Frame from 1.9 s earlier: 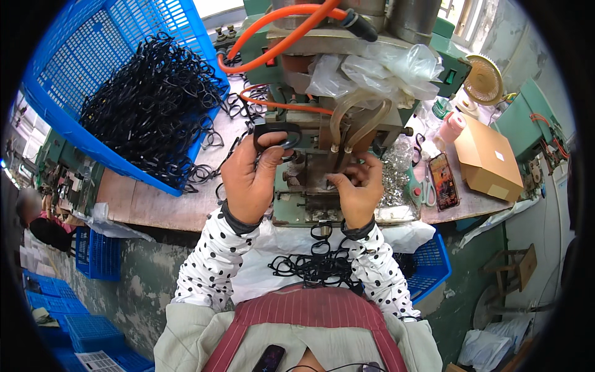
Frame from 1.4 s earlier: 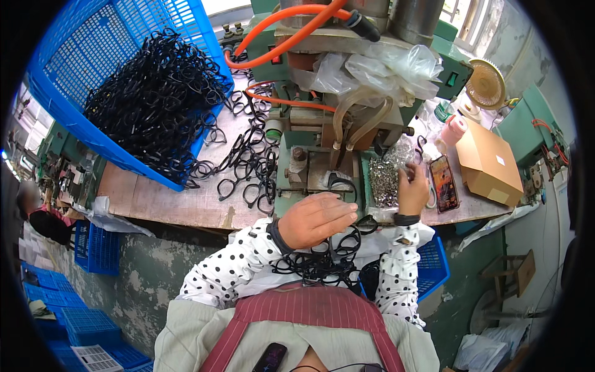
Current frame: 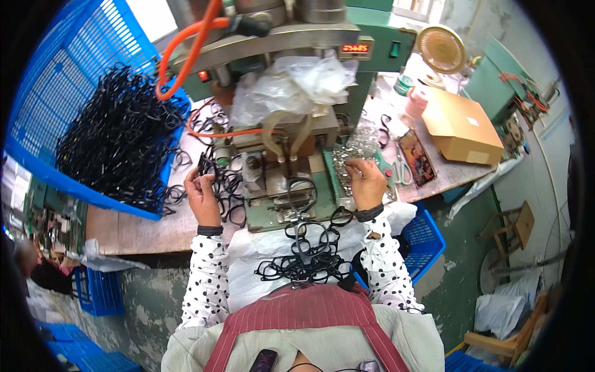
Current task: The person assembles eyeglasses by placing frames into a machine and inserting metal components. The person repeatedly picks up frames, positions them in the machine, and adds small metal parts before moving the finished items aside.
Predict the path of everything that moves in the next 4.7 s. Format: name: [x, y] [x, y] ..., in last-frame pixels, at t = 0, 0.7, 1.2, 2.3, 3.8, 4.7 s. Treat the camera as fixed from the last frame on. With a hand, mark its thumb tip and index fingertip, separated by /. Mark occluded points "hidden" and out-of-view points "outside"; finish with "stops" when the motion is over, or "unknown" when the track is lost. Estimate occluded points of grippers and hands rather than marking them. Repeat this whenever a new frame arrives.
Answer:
black eyeglass frame: [205, 167] [261, 210] [258, 175] [305, 213] hidden hidden
black eyeglass frame: hidden hidden hidden hidden [307, 211] [325, 212]
left hand: [205, 176]/[201, 170] [257, 211]/[257, 204] [251, 189]/[250, 173] [219, 202]/[215, 193] [296, 228]/[310, 219] [219, 187]/[210, 173]
right hand: [349, 168]/[350, 163] [292, 174]/[309, 150] [296, 170]/[315, 149] [364, 169]/[366, 169] [302, 173]/[319, 145] [366, 168]/[368, 167]

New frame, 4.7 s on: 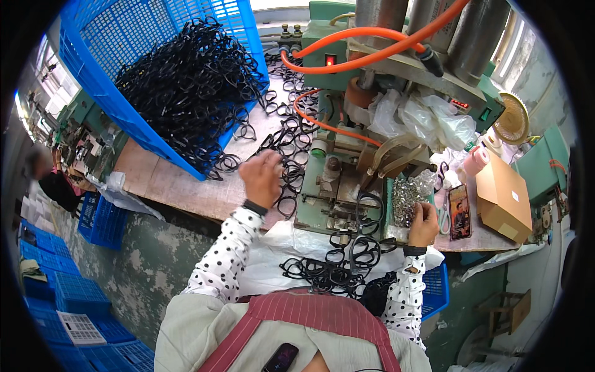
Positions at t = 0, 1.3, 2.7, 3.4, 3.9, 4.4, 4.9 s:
black eyeglass frame: hidden [286, 166] [363, 233] [363, 233] hidden hidden hidden
black eyeglass frame: hidden hidden hidden [315, 196] [356, 223] [367, 228] [364, 230]
left hand: [280, 172]/[278, 156] [285, 167]/[286, 159] [279, 139]/[277, 129] [302, 195]/[319, 183] [357, 243]/[373, 235] [354, 245]/[380, 236] [351, 243]/[376, 238]
right hand: [417, 206]/[419, 206] [367, 191]/[387, 174] [413, 208]/[416, 207] [399, 199]/[402, 190] [368, 189]/[389, 166] [419, 200]/[430, 191] [416, 203]/[418, 204]

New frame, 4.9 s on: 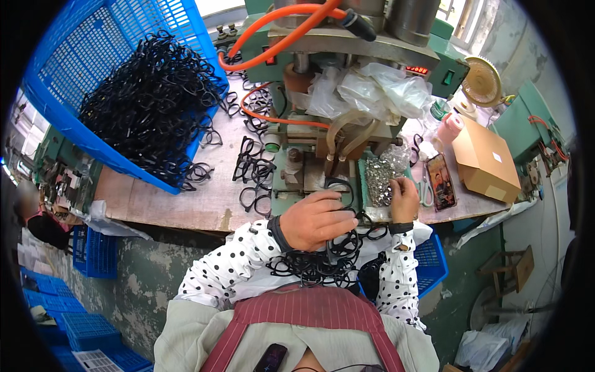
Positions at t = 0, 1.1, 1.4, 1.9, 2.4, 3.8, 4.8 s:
black eyeglass frame: [244, 160] [243, 165] [254, 162] [343, 216] [342, 217] hidden hidden
black eyeglass frame: hidden hidden hidden hidden hidden [334, 208] [343, 215]
left hand: [331, 232]/[354, 224] [244, 171]/[242, 174] [252, 167]/[251, 163] [338, 227]/[355, 216] [338, 238]/[351, 221] [339, 225]/[351, 210] [338, 232]/[361, 222]
right hand: [395, 182]/[397, 182] [354, 184]/[354, 174] [340, 180]/[355, 160] [397, 175]/[407, 166] [396, 183]/[399, 183] [345, 181]/[360, 164] [391, 184]/[395, 183]

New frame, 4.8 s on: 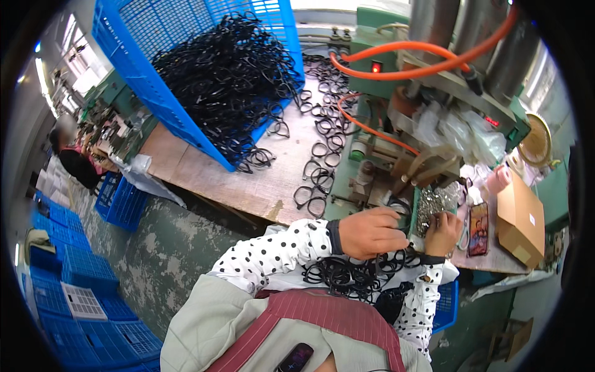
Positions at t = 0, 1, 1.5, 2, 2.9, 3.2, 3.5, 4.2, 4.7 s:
blue plastic crate of eyeglass frames: [206, 65] [204, 65] [219, 91] [222, 68] stops
black eyeglass frame: hidden hidden hidden hidden hidden hidden hidden [292, 168] [362, 156]
left hand: [382, 248]/[405, 243] [284, 119]/[270, 111] [308, 155]/[296, 140] [312, 175]/[303, 157] [295, 149]/[276, 133] [341, 178]/[332, 154] [313, 223]/[323, 203] [299, 172]/[293, 176] [354, 160]/[356, 154]
right hand: [434, 216]/[438, 217] [443, 228]/[448, 229] [447, 225]/[451, 227] [451, 215]/[453, 215] [447, 217]/[448, 216] [447, 215]/[448, 214] [444, 215]/[445, 213] [439, 214]/[442, 210] [391, 195]/[407, 186]

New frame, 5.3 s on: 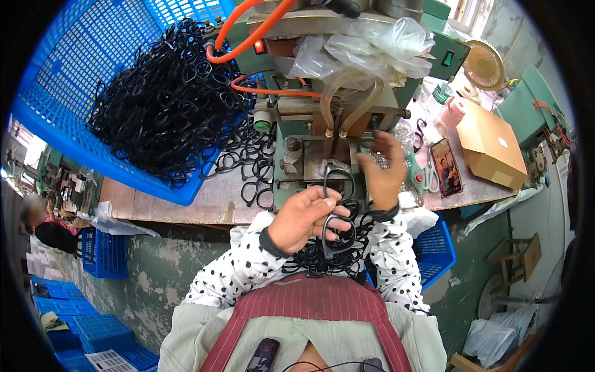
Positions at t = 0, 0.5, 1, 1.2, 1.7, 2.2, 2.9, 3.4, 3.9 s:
pile of black eyeglass frames: [321, 259] [321, 259] [345, 259] [378, 257] hidden hidden hidden hidden hidden
black eyeglass frame: hidden hidden hidden hidden hidden [240, 157] [292, 169] [288, 159] [340, 207]
left hand: [330, 199]/[337, 196] [331, 192]/[338, 187] [328, 261]/[320, 252] [360, 270]/[363, 262] [248, 190]/[262, 184] [239, 154]/[244, 156] [286, 162]/[286, 145] [289, 163]/[288, 143] [338, 213]/[354, 203]
right hand: [360, 154]/[377, 133] [389, 174]/[394, 170] [403, 163]/[403, 162] [400, 162]/[403, 162] [382, 163]/[385, 157] [337, 168]/[351, 150] [334, 160]/[356, 133] [333, 162]/[355, 138] [364, 151]/[383, 130]

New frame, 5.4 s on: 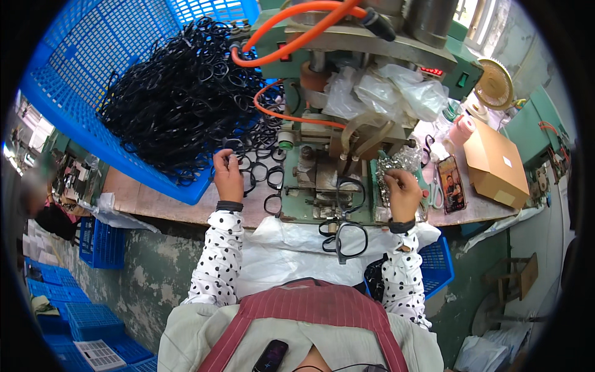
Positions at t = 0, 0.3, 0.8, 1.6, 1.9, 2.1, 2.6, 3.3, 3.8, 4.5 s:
black eyeglass frame: [237, 163] [249, 159] [289, 137] [284, 133] [286, 133] [279, 134] [287, 129] [350, 217] stops
small metal hinge: hidden hidden hidden [351, 174] [345, 174] [338, 175] [340, 177] hidden hidden hidden
left hand: [235, 157]/[232, 152] [248, 165]/[247, 156] [289, 142]/[294, 138] [287, 141]/[291, 136] [287, 143]/[291, 137] [284, 142]/[288, 138] [289, 141]/[290, 133] [344, 225]/[364, 218] [318, 197]/[326, 177] [273, 162]/[275, 152]
right hand: [394, 177]/[395, 173] [414, 182]/[417, 180] [408, 183]/[410, 183] [357, 180]/[358, 172] [351, 180]/[359, 172] [341, 175]/[362, 159] [344, 171]/[368, 153] [411, 190]/[418, 184] [406, 184]/[407, 184] [411, 186]/[411, 182]

